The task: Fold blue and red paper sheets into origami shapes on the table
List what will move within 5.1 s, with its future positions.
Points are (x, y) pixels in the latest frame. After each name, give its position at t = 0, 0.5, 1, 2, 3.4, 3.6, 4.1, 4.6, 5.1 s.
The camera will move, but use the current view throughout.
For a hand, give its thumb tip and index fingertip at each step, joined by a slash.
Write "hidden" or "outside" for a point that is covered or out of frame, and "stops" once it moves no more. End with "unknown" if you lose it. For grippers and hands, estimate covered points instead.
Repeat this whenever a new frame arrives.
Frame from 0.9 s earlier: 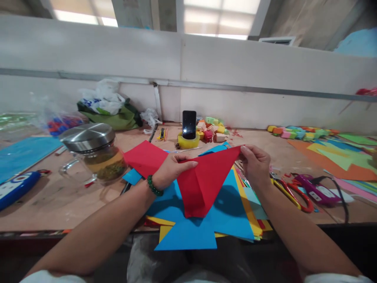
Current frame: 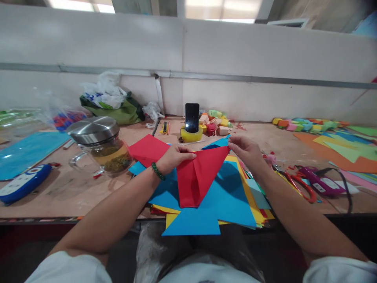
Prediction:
folded red paper: (199, 174) (206, 159) (211, 150) (202, 170) (204, 170) (205, 170) (201, 168) (207, 168) (205, 169)
large blue paper sheet: (203, 204) (203, 204) (207, 191) (214, 189) stops
left hand: (200, 158)/(194, 159) (206, 157)/(198, 139) (197, 221)/(196, 197) (217, 209)/(205, 186) (203, 191)/(208, 185) (204, 193)/(209, 185) (204, 196)/(209, 186) (203, 194)/(207, 187) (204, 196)/(210, 183)
right hand: (229, 143)/(229, 141) (211, 151)/(208, 143) (218, 148)/(217, 141) (205, 164)/(205, 157) (205, 164)/(204, 156) (206, 163)/(204, 154) (210, 178)/(209, 181) (212, 185)/(207, 182) (236, 185)/(225, 179)

